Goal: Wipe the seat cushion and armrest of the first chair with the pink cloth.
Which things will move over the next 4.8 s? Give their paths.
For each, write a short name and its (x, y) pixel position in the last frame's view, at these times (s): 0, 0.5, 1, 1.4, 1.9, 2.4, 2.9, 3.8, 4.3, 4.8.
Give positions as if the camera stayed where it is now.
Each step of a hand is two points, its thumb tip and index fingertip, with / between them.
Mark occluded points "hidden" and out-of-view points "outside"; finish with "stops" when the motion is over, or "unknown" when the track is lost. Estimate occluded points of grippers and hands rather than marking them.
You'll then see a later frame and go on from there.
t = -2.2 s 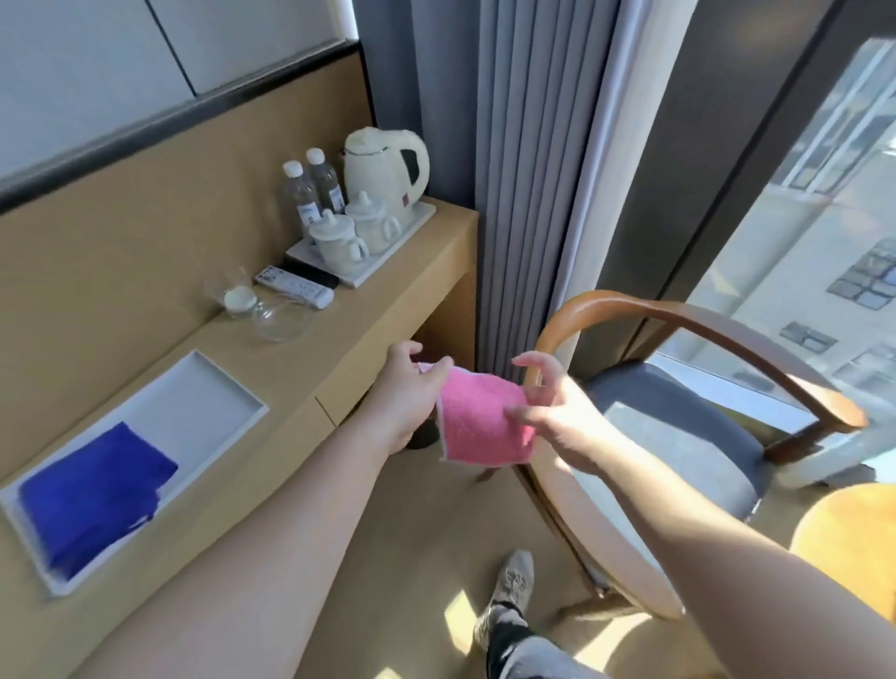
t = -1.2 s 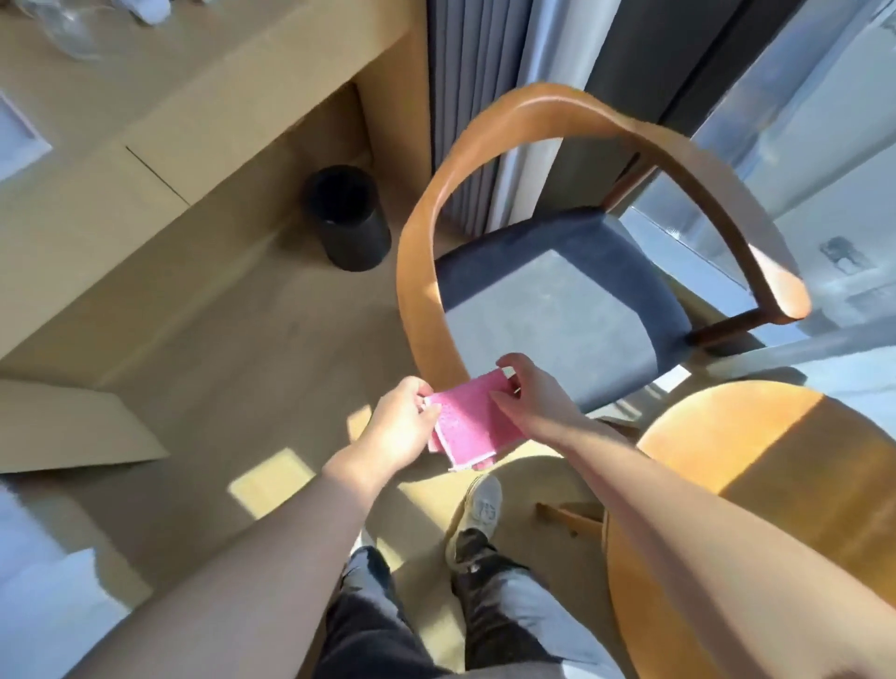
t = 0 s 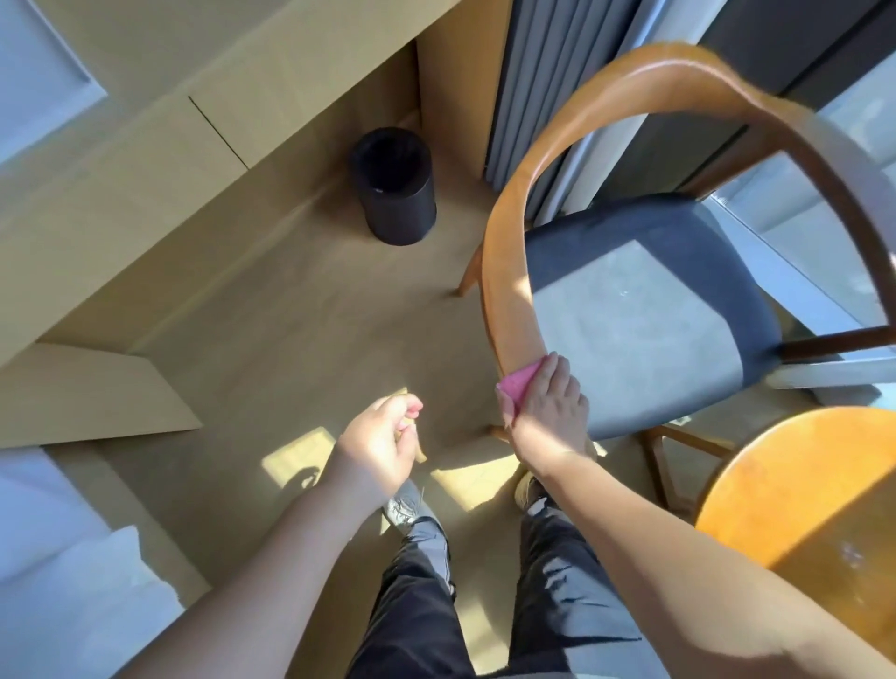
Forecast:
pink cloth: (529, 384) (496, 259) (501, 274) (504, 250) (521, 178) (559, 124) (606, 84) (657, 57) (662, 54) (708, 78)
left hand: (400, 424)/(416, 407) (412, 405)/(427, 382) (481, 343)/(475, 324) (491, 296)/(460, 283) (517, 222)/(480, 206) (517, 223)/(480, 208) (523, 214)/(486, 194) (557, 149)/(528, 133) (558, 150)/(532, 134) (564, 141)/(540, 114)
right hand: (505, 390)/(558, 361) (478, 259)/(530, 239) (520, 297)/(503, 273) (488, 275)/(472, 261) (501, 176)/(502, 179) (528, 122)/(549, 126) (585, 61)/(599, 73) (658, 28)/(656, 46) (671, 19)/(661, 50) (723, 45)/(710, 67)

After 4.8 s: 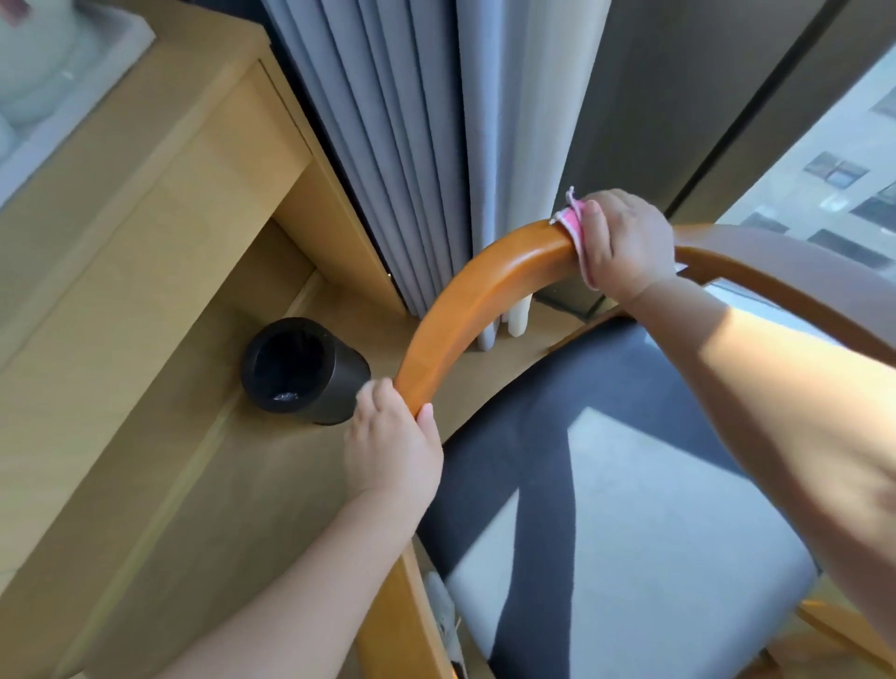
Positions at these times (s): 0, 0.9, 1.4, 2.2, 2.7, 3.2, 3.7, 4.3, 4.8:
pink cloth: (588, 235) (668, 239) (761, 254) (869, 306) outside outside outside (875, 491) (629, 503)
left hand: (427, 394)/(384, 363) (573, 250)/(546, 208) (575, 249)/(548, 208) (714, 322)/(813, 260) (762, 355)/(862, 286) (757, 356)/(861, 286) (770, 351)/(866, 285) (573, 442)/(561, 447) (447, 590)/(427, 557)
right hand: (588, 199)/(585, 219) (650, 230)/(662, 231) (744, 262)/(773, 224) (835, 325)/outside outside outside outside (884, 521)/(892, 496) (656, 510)/(657, 515)

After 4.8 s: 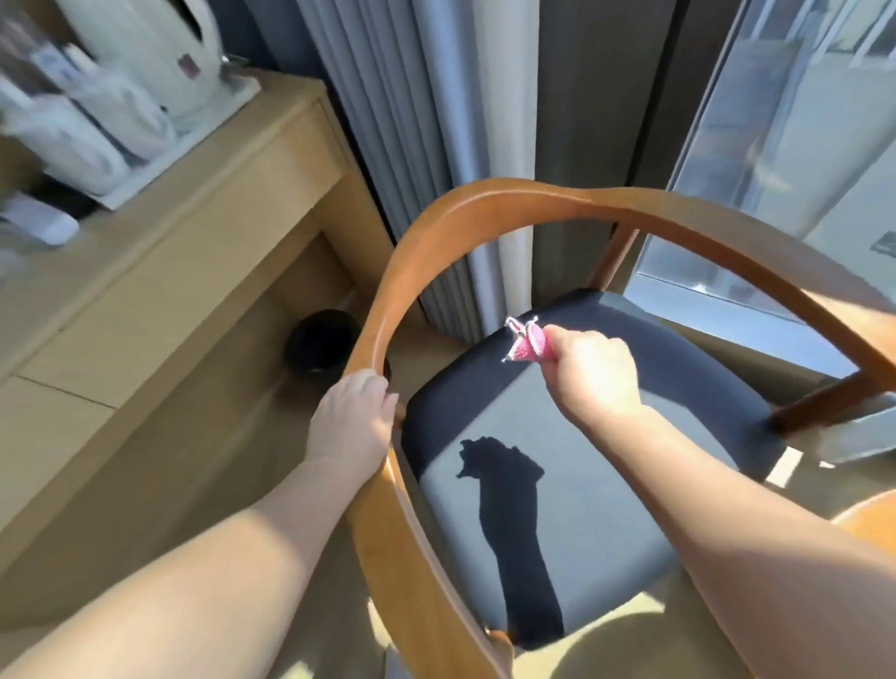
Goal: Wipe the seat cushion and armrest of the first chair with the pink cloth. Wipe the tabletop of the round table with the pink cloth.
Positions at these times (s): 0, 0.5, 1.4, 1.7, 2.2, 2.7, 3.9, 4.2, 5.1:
pink cloth: (529, 342) (418, 313) (523, 203) (520, 205) (387, 315) (384, 347) hidden hidden hidden
left hand: (396, 390)/(388, 380) (375, 406)/(359, 366) (370, 410)/(356, 365) (372, 409)/(353, 363) (372, 412)/(362, 368) (377, 411)/(364, 371) unknown
right hand: (548, 345)/(550, 351) (416, 321)/(415, 323) (505, 185)/(540, 214) (495, 191)/(535, 216) (378, 324)/(382, 314) (378, 350)/(375, 350) unknown

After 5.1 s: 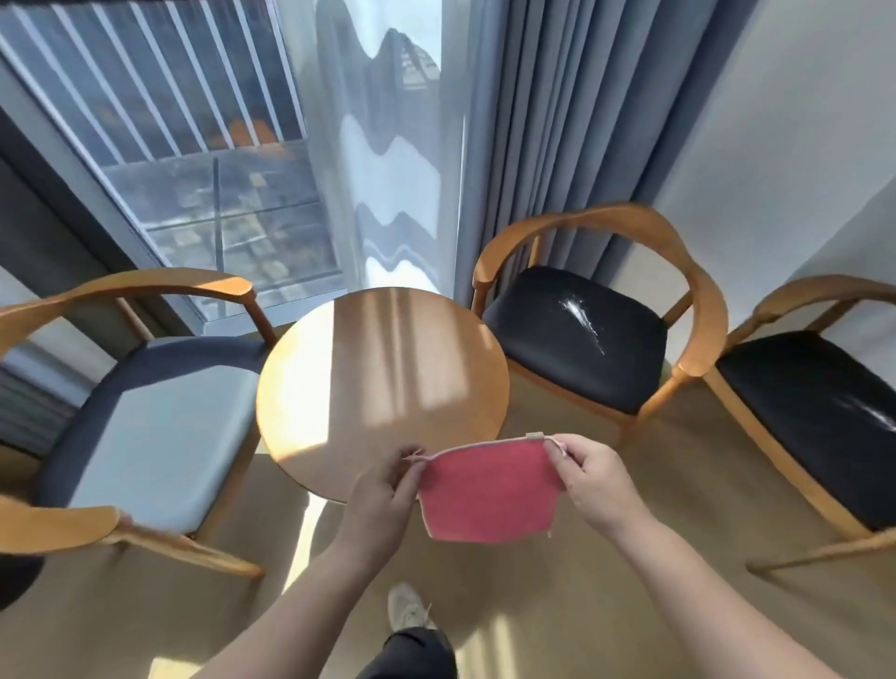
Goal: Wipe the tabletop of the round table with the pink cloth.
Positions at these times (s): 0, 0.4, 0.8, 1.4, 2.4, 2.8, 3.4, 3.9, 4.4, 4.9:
pink cloth: (487, 490) (499, 398) (497, 392) (469, 405) (441, 364) (443, 424) (449, 448) (421, 373) (413, 372) (418, 461)
left hand: (423, 464)/(427, 453) (446, 401)/(455, 401) (451, 392)/(460, 390) (403, 463)/(390, 457) (390, 478)/(362, 460) (382, 480)/(364, 458) (357, 485)/(344, 466) (353, 488)/(343, 472) stops
right hand: (548, 443)/(527, 450) (545, 391)/(529, 390) (538, 374)/(524, 376) (473, 399)/(480, 387) (416, 370)/(423, 349) (418, 441)/(415, 412) (427, 435)/(449, 417) (401, 382)/(395, 362) (387, 374)/(392, 353) (394, 472)/(390, 446)

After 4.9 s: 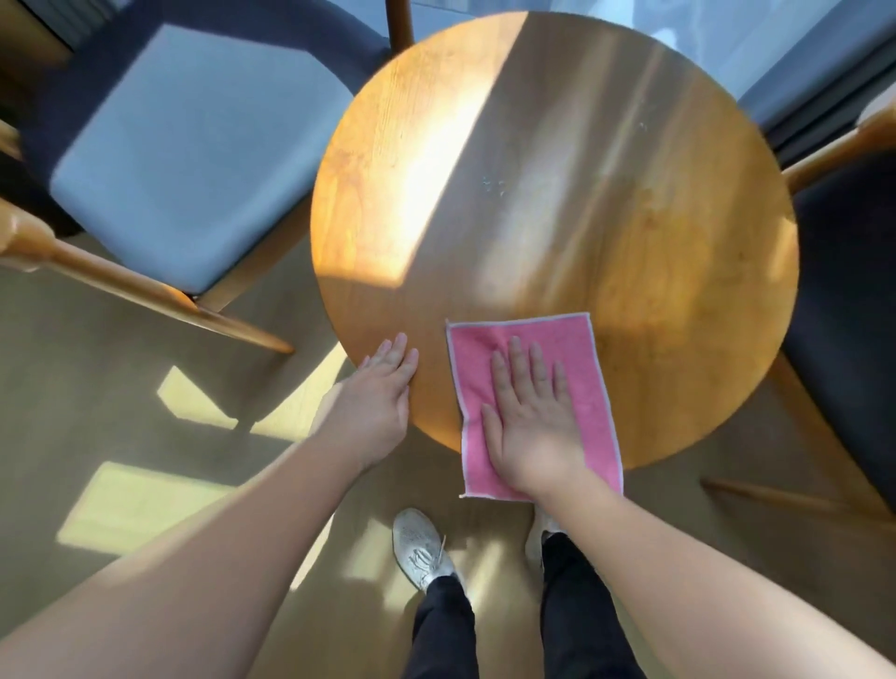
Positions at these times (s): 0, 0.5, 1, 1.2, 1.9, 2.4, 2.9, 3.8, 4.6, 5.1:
pink cloth: (532, 407) (525, 395) (552, 231) (536, 204) (480, 350) (469, 407) (425, 288) (412, 250) (379, 232) (404, 142)
left hand: (401, 380)/(413, 340) (363, 377)/(383, 324) (362, 367)/(384, 314) (361, 371)/(383, 318) (331, 407)/(358, 352) (294, 439)/(319, 386) (288, 438)/(306, 385) (308, 474)/(323, 415) (319, 419)/(332, 372) (415, 272)/(389, 244)
right hand: (485, 401)/(500, 351) (474, 396)/(488, 341) (506, 214)/(523, 173) (486, 190)/(498, 148) (433, 348)/(427, 304) (422, 430)/(422, 385) (379, 292)/(368, 256) (364, 248)/(363, 210) (320, 240)/(308, 203) (353, 140)/(342, 104)

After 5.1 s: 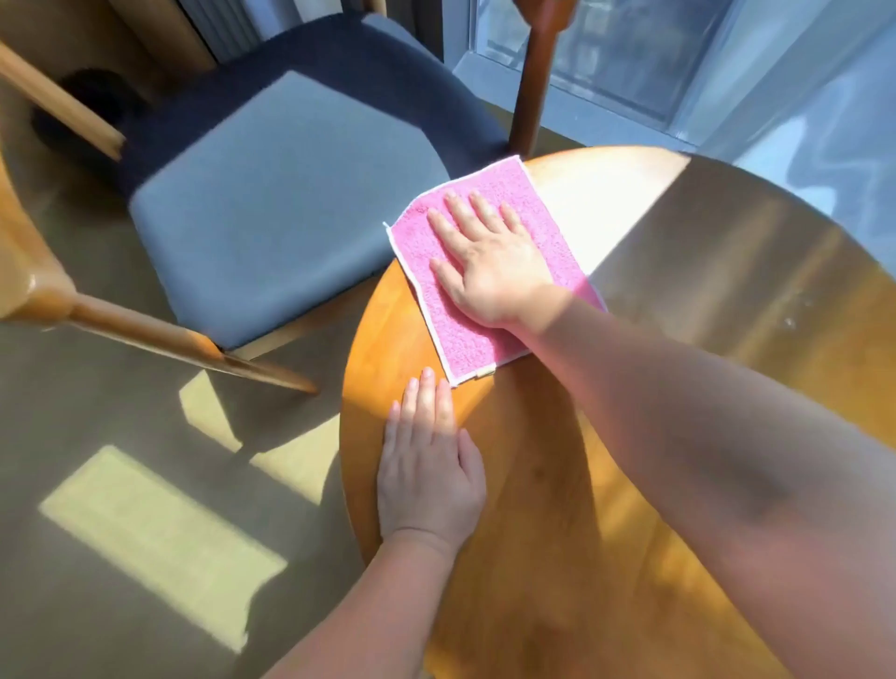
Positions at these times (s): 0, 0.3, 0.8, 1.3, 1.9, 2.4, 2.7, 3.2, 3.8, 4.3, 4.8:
pink cloth: (491, 266) (554, 297) (652, 375) (523, 240) (653, 303) (789, 495) (792, 498) (717, 319) (686, 241) (869, 399) (864, 381)
left hand: (457, 431)/(438, 381) (458, 430)/(438, 383) (455, 431)/(436, 377) (458, 428)/(438, 378) (459, 430)/(439, 380) (457, 434)/(438, 380) (526, 416)/(497, 351) (579, 393)/(548, 340) (573, 395)/(542, 349) (576, 394)/(547, 338) (580, 392)/(546, 338)
right hand: (434, 254)/(435, 208) (505, 281)/(508, 233) (597, 347)/(609, 301) (462, 220)/(470, 177) (613, 272)/(634, 232) (743, 445)/(779, 401) (745, 448)/(779, 400) (672, 285)/(691, 245) (655, 197)/(678, 159) (834, 347)/(884, 317) (824, 328)/(873, 299)

